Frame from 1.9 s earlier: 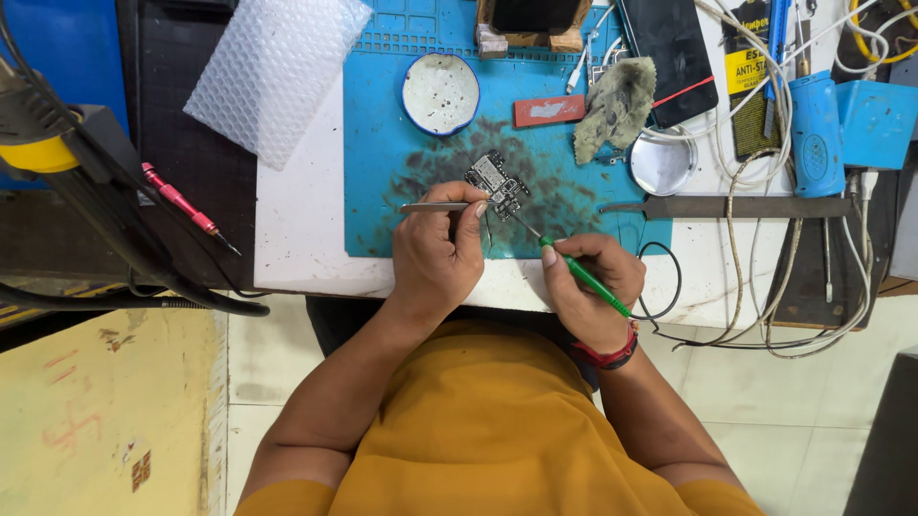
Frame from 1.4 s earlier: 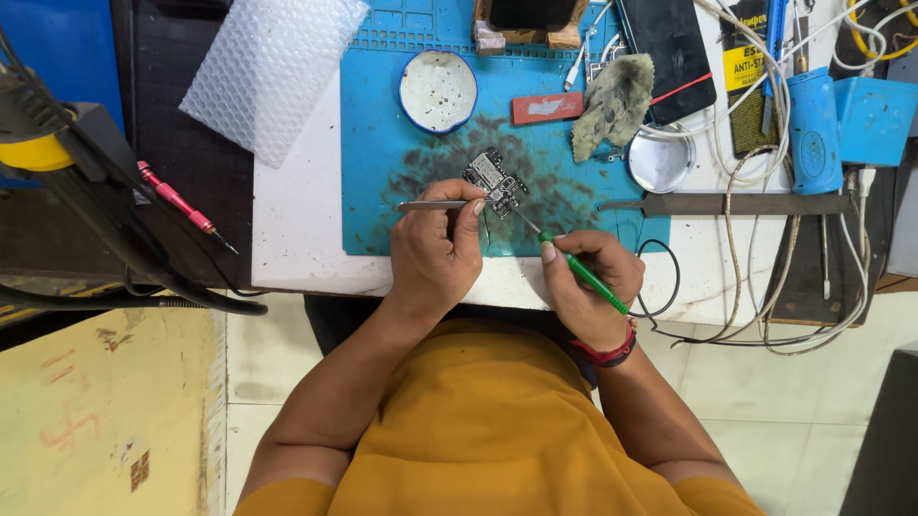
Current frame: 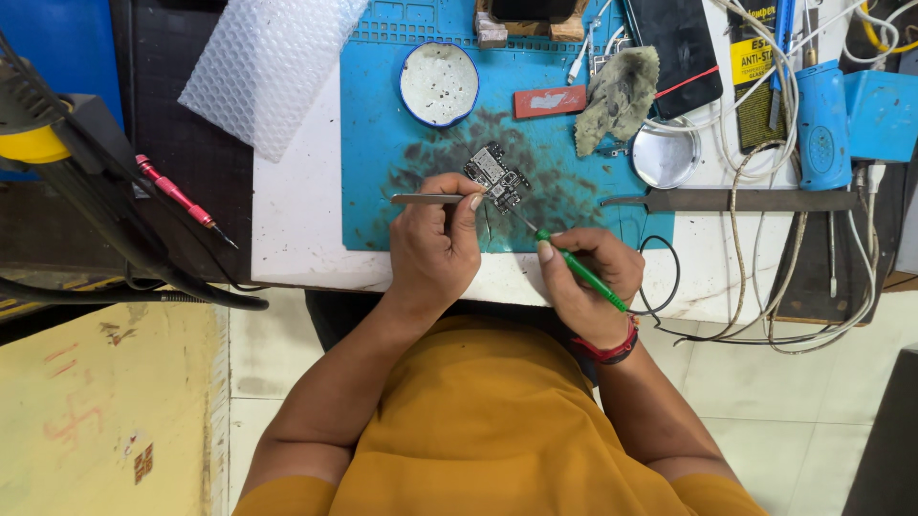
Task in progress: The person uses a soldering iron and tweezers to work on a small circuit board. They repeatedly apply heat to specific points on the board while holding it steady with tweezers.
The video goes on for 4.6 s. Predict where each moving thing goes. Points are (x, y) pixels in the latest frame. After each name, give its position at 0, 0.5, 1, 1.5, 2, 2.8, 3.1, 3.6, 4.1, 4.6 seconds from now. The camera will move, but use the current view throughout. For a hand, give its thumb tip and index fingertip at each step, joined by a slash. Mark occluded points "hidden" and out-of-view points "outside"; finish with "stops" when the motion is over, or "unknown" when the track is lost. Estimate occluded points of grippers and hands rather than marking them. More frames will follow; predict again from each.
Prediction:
green soldering iron: (569, 259) (569, 260) (563, 258) (562, 256) (563, 256) (572, 251) (557, 224) (532, 195) (587, 235) (572, 265)
metal tweezers: (440, 199) (441, 198) (438, 197) (438, 197) (440, 197) (439, 193) (412, 195) (388, 212) (443, 206) (457, 208)
small circuit board: (496, 176) (496, 176) (496, 176) (496, 176) (496, 176) (496, 176) (496, 176) (488, 204) (494, 190) (494, 186)
left hand: (476, 194)/(472, 190) (475, 193)/(470, 188) (473, 191)/(469, 186) (471, 189)/(467, 184) (471, 189)/(466, 184) (471, 187)/(467, 182) (454, 188)/(452, 178) (424, 203)/(418, 189) (484, 200)/(483, 189) (488, 200)/(487, 192)
right hand: (546, 246)/(557, 240) (547, 245)/(557, 240) (543, 245)/(552, 239) (541, 243)/(552, 236) (542, 245)/(550, 237) (551, 239)/(559, 230) (518, 241)/(537, 204) (518, 215)/(505, 179) (577, 246)/(591, 217) (556, 251)/(565, 243)

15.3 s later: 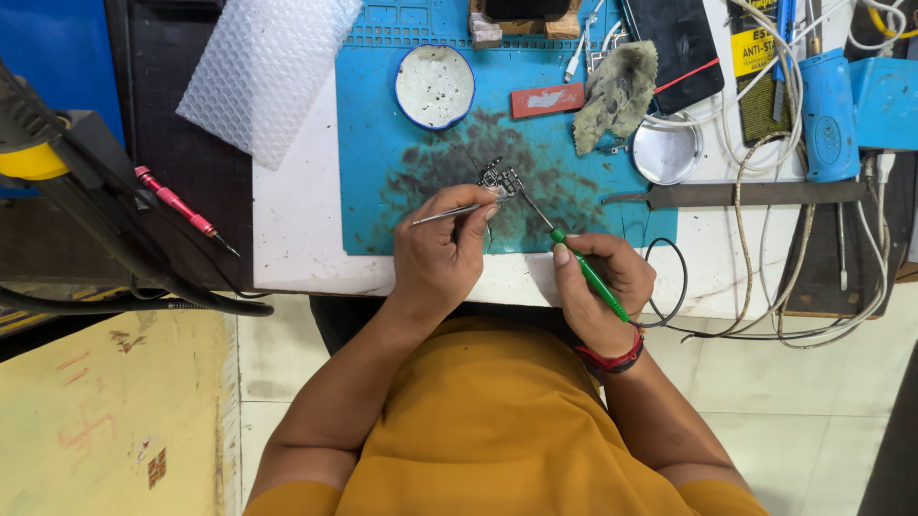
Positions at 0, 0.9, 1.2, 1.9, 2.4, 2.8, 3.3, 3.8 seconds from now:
metal tweezers: (458, 211) (458, 211) (458, 210) (457, 210) (457, 211) (455, 211) (370, 237) (361, 137)
left hand: (490, 204)/(485, 197) (490, 204)/(485, 197) (489, 204)/(485, 197) (489, 203)/(485, 197) (488, 204)/(485, 197) (489, 203)/(485, 194) (409, 215)/(400, 199) (394, 122)/(389, 113)

